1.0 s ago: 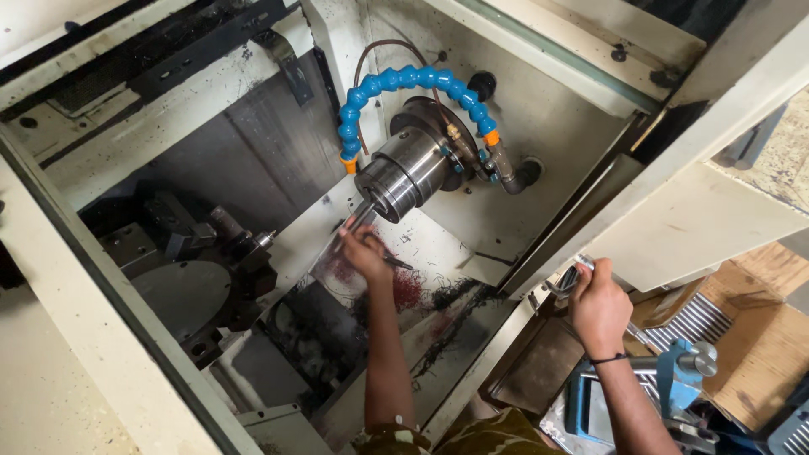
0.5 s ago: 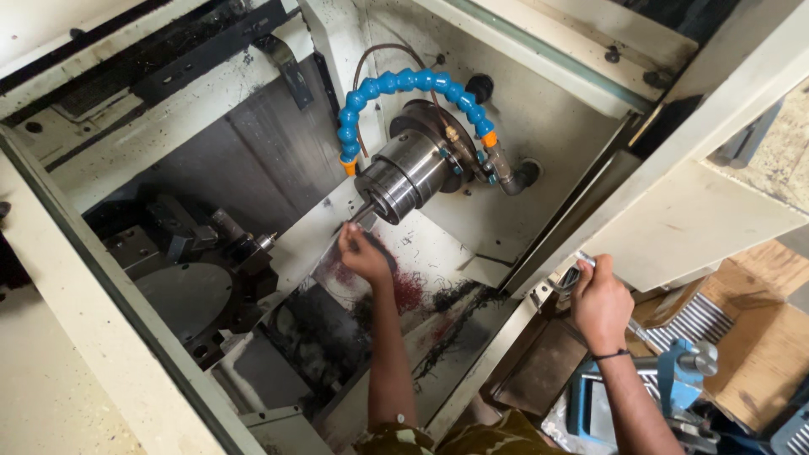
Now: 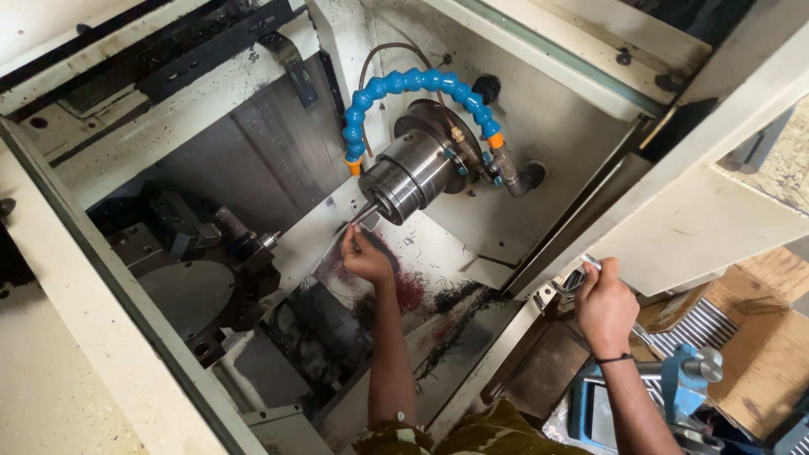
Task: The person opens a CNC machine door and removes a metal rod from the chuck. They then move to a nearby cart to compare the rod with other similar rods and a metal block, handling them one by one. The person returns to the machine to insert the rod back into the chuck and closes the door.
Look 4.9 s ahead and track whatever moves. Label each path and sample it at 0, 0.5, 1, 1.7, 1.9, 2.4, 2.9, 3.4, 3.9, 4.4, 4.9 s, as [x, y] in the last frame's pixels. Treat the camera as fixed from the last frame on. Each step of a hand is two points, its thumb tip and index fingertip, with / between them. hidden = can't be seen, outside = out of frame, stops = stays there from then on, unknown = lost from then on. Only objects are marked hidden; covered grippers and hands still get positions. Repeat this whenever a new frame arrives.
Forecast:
short steel rod: [364, 216] [362, 217] [363, 218] [365, 217] [364, 217] [366, 216] [378, 247] hidden hidden hidden hidden
machined steel rod: [641, 335] [641, 332] [643, 334] [643, 335] [643, 335] [637, 323] [623, 317] [528, 381] outside outside outside
cream sliding door with sticker residue: [698, 149] [698, 149] [698, 149] [698, 149] [698, 149] [698, 149] [639, 183] [570, 271] [480, 383] [439, 356] [408, 344]
left hand: [356, 227]/[351, 223] [356, 232]/[352, 226] [360, 233]/[356, 227] [359, 235]/[356, 227] [359, 235]/[356, 228] [361, 228]/[352, 217] [363, 374]/[342, 365] outside outside outside outside
right hand: [589, 262]/[598, 270] [589, 264]/[601, 272] [588, 264]/[601, 272] [588, 264]/[603, 273] [588, 263]/[602, 273] [582, 251]/[596, 261] [558, 251]/[570, 259] [445, 361]/[457, 356] outside outside outside

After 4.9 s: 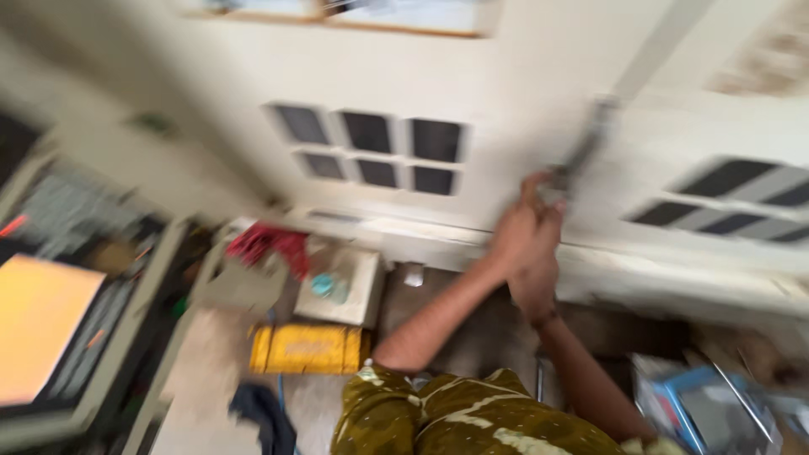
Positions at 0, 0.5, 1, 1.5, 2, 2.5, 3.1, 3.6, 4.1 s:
machined steel rod: [486, 278] [374, 301] [263, 325] [524, 291] [640, 349] [594, 383] outside outside outside
cream sliding door with long handle: [398, 101] [377, 99] stops
left hand: [549, 207]/[535, 181] [206, 324]/[201, 323] [191, 315]/[193, 304] [508, 242]/[522, 224] [644, 323]/[653, 327] [586, 379]/[583, 320] outside/[589, 448] outside outside
right hand: [503, 241]/[526, 218] [247, 299]/[231, 290] [255, 291]/[238, 281] [516, 305]/[529, 318] [632, 373]/[627, 380] [613, 395]/[571, 398] outside outside outside

